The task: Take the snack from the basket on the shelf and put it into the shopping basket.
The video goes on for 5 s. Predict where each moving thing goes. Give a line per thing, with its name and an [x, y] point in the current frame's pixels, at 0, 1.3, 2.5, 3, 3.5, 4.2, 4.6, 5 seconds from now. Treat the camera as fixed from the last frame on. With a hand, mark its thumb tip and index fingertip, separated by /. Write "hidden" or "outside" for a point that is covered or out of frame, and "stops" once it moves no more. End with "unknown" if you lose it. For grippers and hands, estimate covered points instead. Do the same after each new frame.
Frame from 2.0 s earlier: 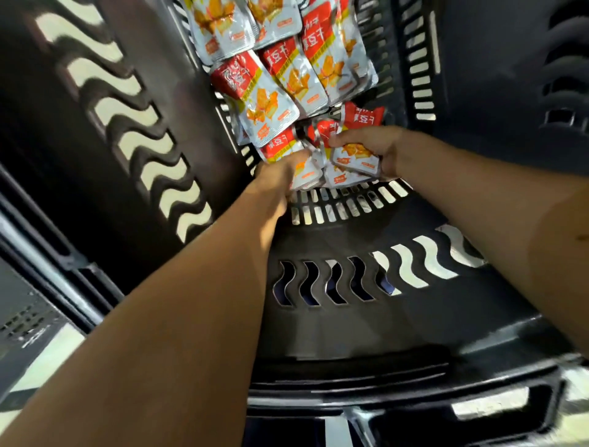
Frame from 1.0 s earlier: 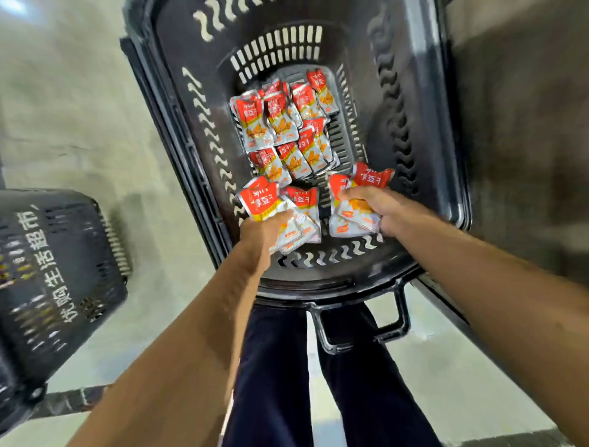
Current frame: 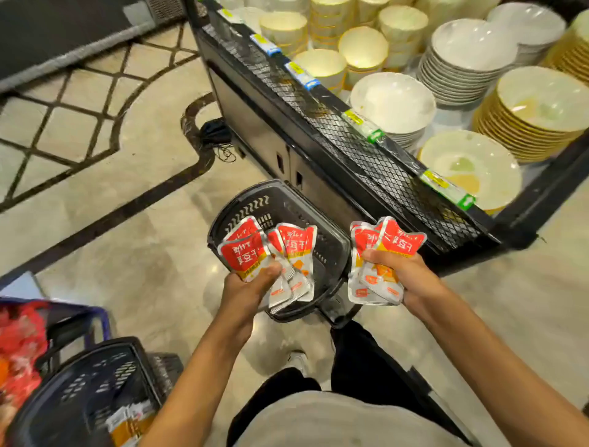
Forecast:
bunch of red and silver snack packets: [271, 263] outside hidden hidden hidden hidden hidden hidden
bunch of red and silver snack packets: [381, 262] outside hidden hidden hidden hidden hidden hidden
left hand: [281, 270]/[279, 261] outside unknown
right hand: [365, 264]/[372, 256] outside unknown

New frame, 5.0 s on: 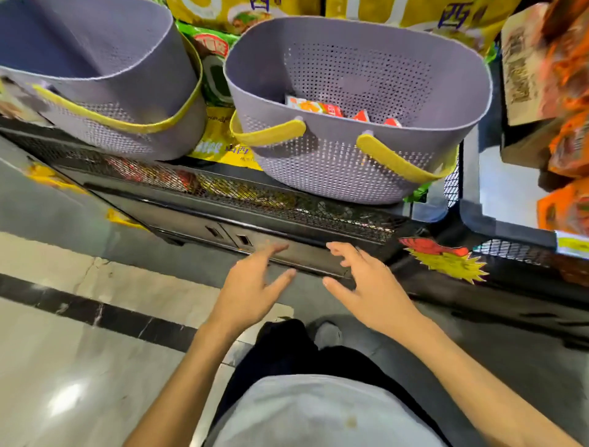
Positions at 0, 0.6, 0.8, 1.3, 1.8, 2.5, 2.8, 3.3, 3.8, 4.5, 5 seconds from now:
left hand: [293, 268]/[286, 243] [266, 314]/[280, 295] [289, 380]/[311, 359] outside outside unknown
right hand: [322, 277]/[325, 244] [294, 353]/[322, 340] [291, 443]/[324, 443] outside outside unknown

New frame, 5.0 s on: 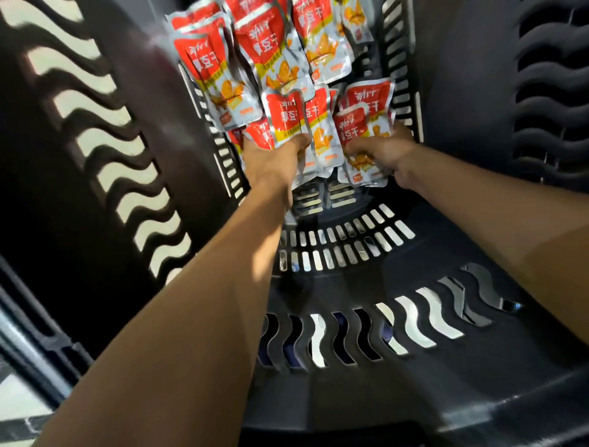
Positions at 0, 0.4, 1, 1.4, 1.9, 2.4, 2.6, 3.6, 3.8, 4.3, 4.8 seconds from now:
bunch of red and silver snack packets: [291, 134] [257, 173] hidden hidden hidden hidden hidden hidden hidden outside outside
bunch of red and silver snack packets: [365, 132] [401, 181] hidden hidden hidden hidden hidden hidden hidden outside outside
left hand: [309, 139]/[279, 133] [292, 170]/[256, 149] unknown
right hand: [342, 151]/[358, 131] [373, 207]/[384, 178] unknown

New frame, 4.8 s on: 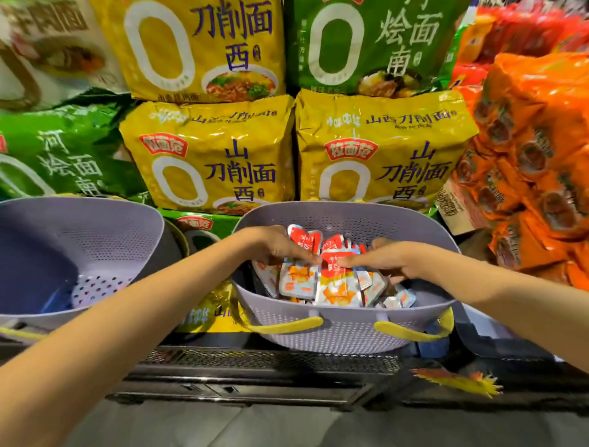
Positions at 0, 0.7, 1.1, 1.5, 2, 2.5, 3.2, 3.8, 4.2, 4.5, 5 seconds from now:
bunch of red and silver snack packets: [294, 264] [298, 293] [298, 293] hidden hidden hidden hidden hidden hidden hidden hidden
left hand: [324, 261]/[303, 256] [337, 253]/[320, 207] outside outside outside unknown
right hand: [331, 263]/[350, 261] [351, 247]/[368, 199] outside outside unknown

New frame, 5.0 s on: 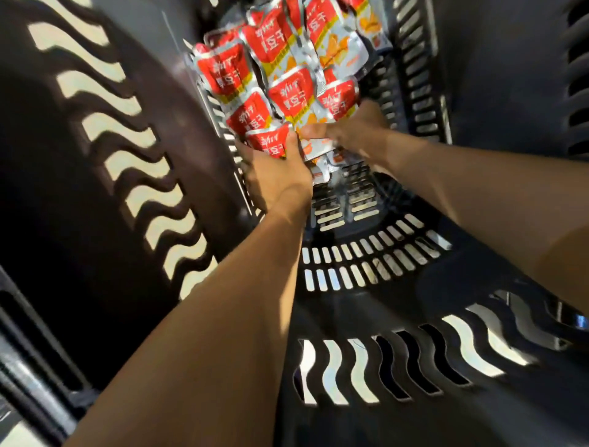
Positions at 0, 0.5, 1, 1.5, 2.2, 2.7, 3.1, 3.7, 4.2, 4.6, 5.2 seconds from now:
bunch of red and silver snack packets: [271, 138] [282, 143] [288, 149] [288, 174] [260, 255] hidden hidden hidden hidden hidden hidden
bunch of red and silver snack packets: [324, 112] [353, 123] [370, 131] [374, 137] [570, 222] hidden hidden hidden hidden hidden hidden
left hand: [292, 128]/[251, 136] [299, 134]/[253, 150] [318, 138]/[290, 150] [317, 155]/[286, 164] [339, 253]/[267, 235] unknown
right hand: [297, 125]/[341, 110] [330, 140]/[354, 127] [349, 146]/[360, 140] [349, 154]/[369, 145] [537, 279]/[571, 252] unknown

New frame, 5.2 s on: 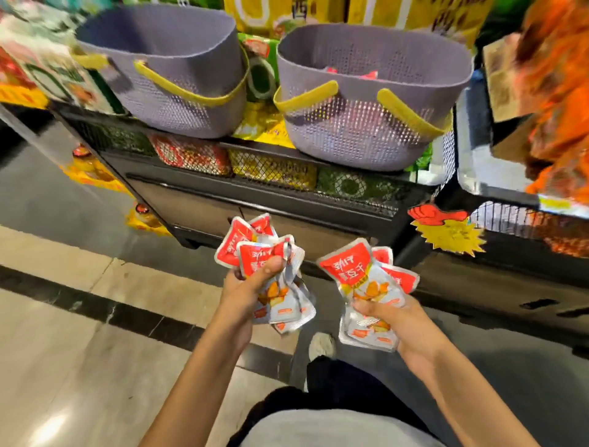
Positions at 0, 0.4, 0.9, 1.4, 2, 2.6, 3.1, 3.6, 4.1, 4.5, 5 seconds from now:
bunch of red and silver snack packets: [269, 274] outside [324, 52] [326, 57] [326, 57] [326, 57] hidden hidden hidden hidden hidden
bunch of red and silver snack packets: [369, 294] outside [384, 67] [375, 68] [375, 68] [375, 68] hidden hidden hidden hidden hidden
left hand: [289, 252]/[277, 245] outside [355, 43]/[342, 57] [351, 19]/[334, 20] [278, 102]/[283, 87] [248, 279]/[262, 268] outside outside unknown
right hand: [349, 296]/[354, 278] outside/[413, 2] [377, 91]/[384, 89] [379, 58]/[406, 30] [321, 95]/[330, 61] [274, 321]/[301, 314] outside outside unknown

